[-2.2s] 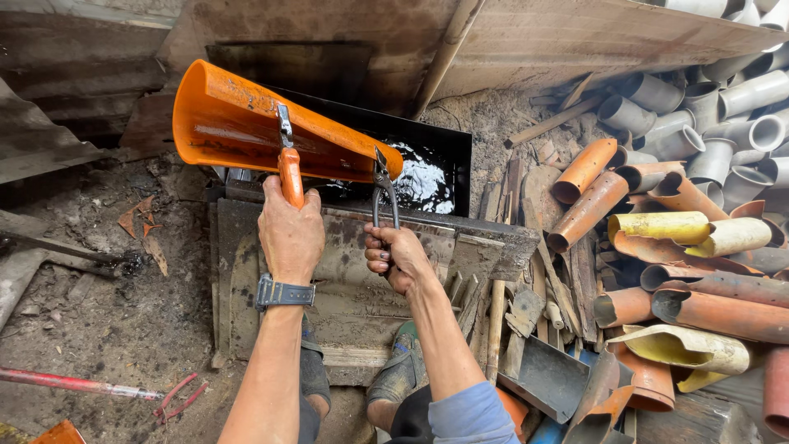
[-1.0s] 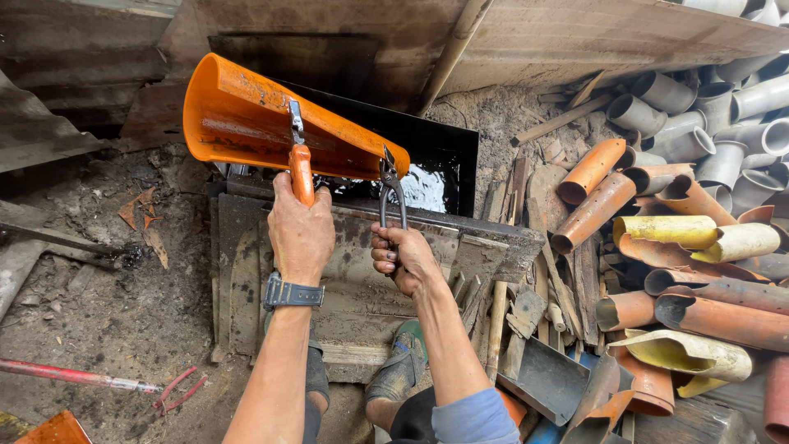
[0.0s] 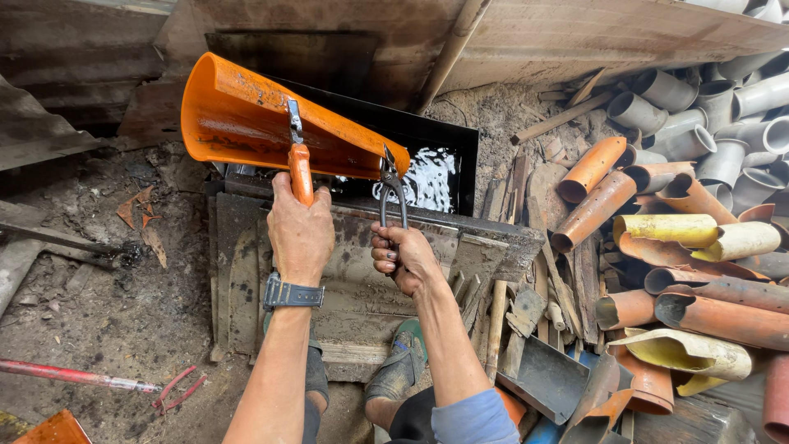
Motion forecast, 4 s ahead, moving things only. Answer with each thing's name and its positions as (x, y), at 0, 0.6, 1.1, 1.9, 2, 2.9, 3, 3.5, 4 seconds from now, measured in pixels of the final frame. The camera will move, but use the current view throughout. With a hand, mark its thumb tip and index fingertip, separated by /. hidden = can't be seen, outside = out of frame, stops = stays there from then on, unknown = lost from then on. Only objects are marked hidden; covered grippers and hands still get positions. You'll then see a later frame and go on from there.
orange split plastic pipe piece: (285, 121) (298, 133) (309, 140) (296, 132) stops
left hand: (323, 189)/(301, 182) (305, 194)/(270, 173) (313, 191)/(292, 185) stops

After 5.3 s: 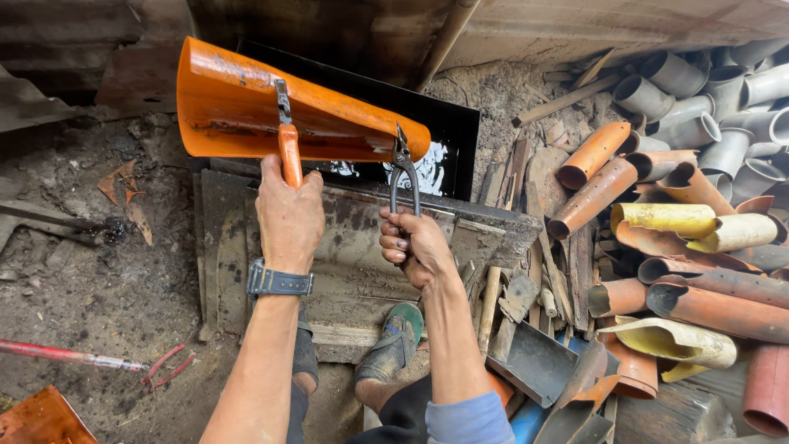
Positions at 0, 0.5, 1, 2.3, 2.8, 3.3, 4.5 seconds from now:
orange split plastic pipe piece: (293, 111) (292, 108) (328, 118) outside outside outside outside
orange-handled pliers: (287, 133) (285, 132) (313, 143) outside outside outside outside
black metal tongs: (403, 173) (402, 173) (423, 162) outside (100, 367) (120, 374) (116, 396)
left hand: (313, 170)/(291, 169) (311, 177)/(293, 171) (334, 168)/(311, 161) outside outside outside outside
right hand: (392, 215)/(385, 213) (395, 219)/(386, 215) (412, 190)/(421, 199) (1, 426)/outside (155, 397)/(154, 394) (172, 403)/(169, 399) (171, 437)/(172, 433)

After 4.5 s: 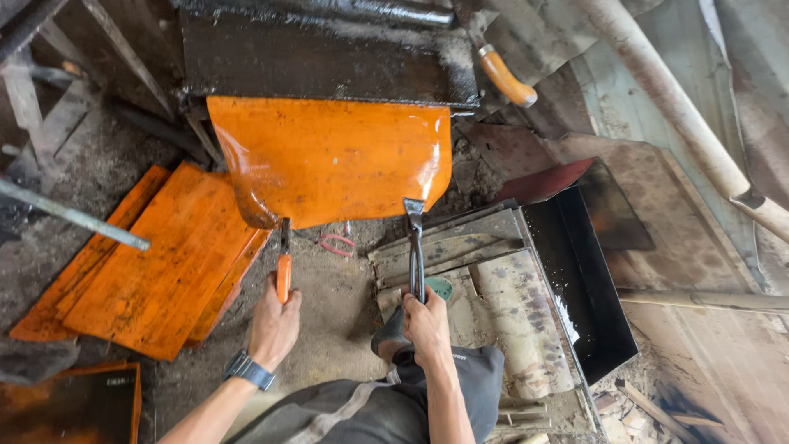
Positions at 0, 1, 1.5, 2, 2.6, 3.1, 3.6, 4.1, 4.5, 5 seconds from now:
orange split plastic pipe piece: (333, 158) (326, 150) (341, 117) (340, 110) (336, 107) hidden hidden hidden hidden hidden
orange-handled pliers: (284, 265) (269, 252) (282, 153) (285, 144) (287, 259) (309, 267) (315, 266) (401, 188) (302, 201) (282, 191)
black metal tongs: (415, 249) (397, 239) (405, 167) (402, 151) (396, 152) (385, 156) (377, 144) (431, 200) (336, 224) (311, 202)
red and silver lever rod: (346, 228) (346, 228) (346, 228) (346, 228) (346, 228) (346, 228) (346, 228) (346, 228) (346, 228) (358, 160)
left hand: (296, 285)/(285, 270) (280, 276)/(267, 266) (296, 179)/(276, 161) (304, 169)/(295, 156) (294, 285)/(293, 275) (315, 297)/(315, 285) (321, 293)/(318, 278) (436, 214)/(432, 205) (345, 221)/(324, 203) (324, 207)/(323, 205)
right hand: (406, 293)/(402, 291) (390, 283)/(384, 278) (394, 203)/(391, 204) (398, 194)/(400, 172) (390, 197)/(392, 173) (385, 199)/(381, 189) (376, 181)/(377, 161) (430, 252)/(457, 215) (361, 211)/(374, 205) (346, 169)/(340, 174)

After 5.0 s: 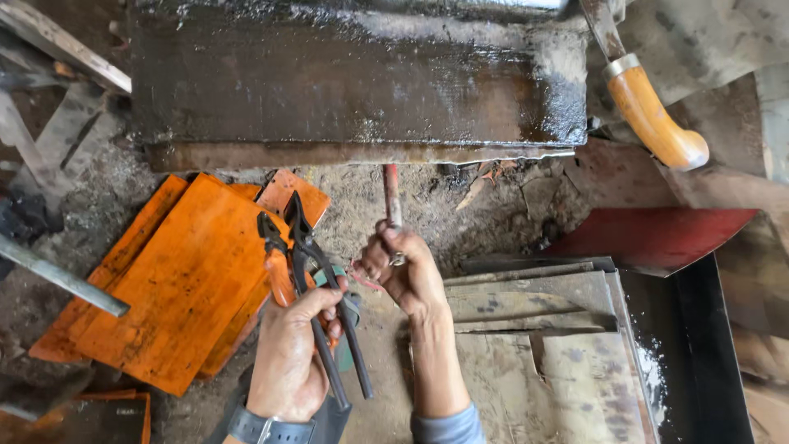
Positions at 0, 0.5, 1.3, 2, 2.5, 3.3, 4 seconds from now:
red and silver lever rod: (393, 210) (390, 206) (379, 211) (378, 213) (400, 194) (376, 217) (376, 216)
right hand: (374, 229)/(366, 232) (382, 233)/(370, 227) (349, 220)/(380, 213) (363, 219)/(381, 216) (384, 197)/(404, 194) (364, 223)/(381, 221) (360, 219)/(377, 217)

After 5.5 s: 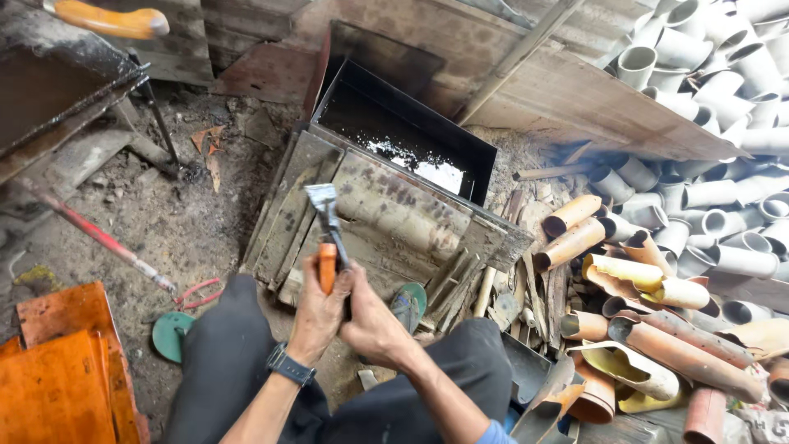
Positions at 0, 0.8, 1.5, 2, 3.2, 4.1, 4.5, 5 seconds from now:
orange-handled pliers: (327, 259) (308, 262) (82, 422) outside outside outside outside (58, 366)
black metal tongs: (332, 229) (340, 255) (123, 287) outside (37, 428) (25, 423) outside (88, 346)
left hand: (351, 274)/(332, 258) (318, 288)/(317, 282) (104, 409)/(105, 407) outside outside outside outside (102, 334)/(100, 329)
right hand: (337, 312)/(348, 255) (357, 297)/(357, 296) (180, 340)/(172, 325) outside (104, 440)/(89, 441) (94, 439)/(79, 437) (23, 437)/outside (75, 111)/(60, 58)

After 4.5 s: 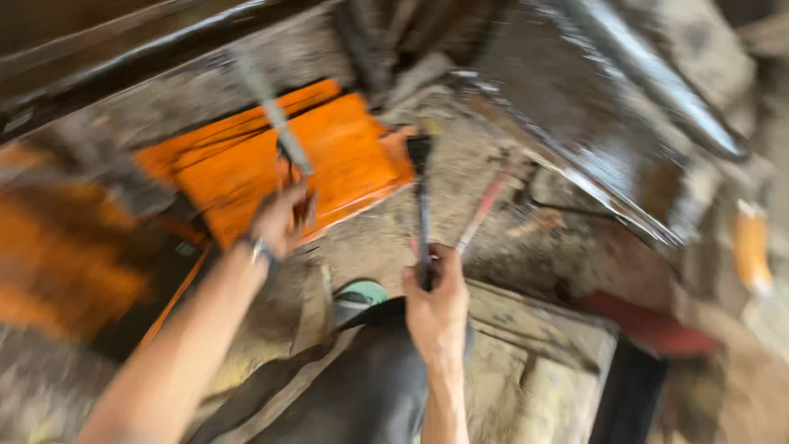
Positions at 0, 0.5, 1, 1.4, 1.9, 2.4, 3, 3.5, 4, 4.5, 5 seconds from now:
orange-handled pliers: (291, 185) (437, 246) (452, 238) (437, 248) hidden hidden hidden (429, 261) (381, 237) (377, 231) (397, 231)
black metal tongs: (422, 210) (454, 263) (469, 250) (455, 258) (467, 279) (480, 301) (486, 314) (442, 279) (400, 246) (393, 240) (413, 241)
machete with wooden handle: hidden (765, 197) (732, 201) (480, 203) (401, 218) (310, 124) (334, 128) (381, 173) (559, 235) (716, 202) (735, 145)
flat orange plastic sheet: hidden hidden hidden hidden hidden hidden hidden (189, 38) (236, 30) stops
left hand: (308, 167)/(314, 177) (469, 275)/(464, 263) (492, 264)/(478, 255) (475, 262)/(463, 255) (480, 268)/(467, 254) (479, 262)/(477, 267) (477, 264)/(473, 269) (452, 260)/(454, 254) (413, 242)/(410, 243) (405, 242)/(404, 243) (428, 250)/(421, 242)
right hand: (406, 263)/(426, 239) (666, 239)/(721, 237) (669, 265)/(682, 269) (548, 341)/(561, 346) (500, 359)/(504, 344) (377, 227)/(393, 236) (392, 234)/(407, 228) (458, 287)/(461, 281) (594, 346)/(606, 346) (673, 288)/(680, 292) (684, 217)/(739, 217)

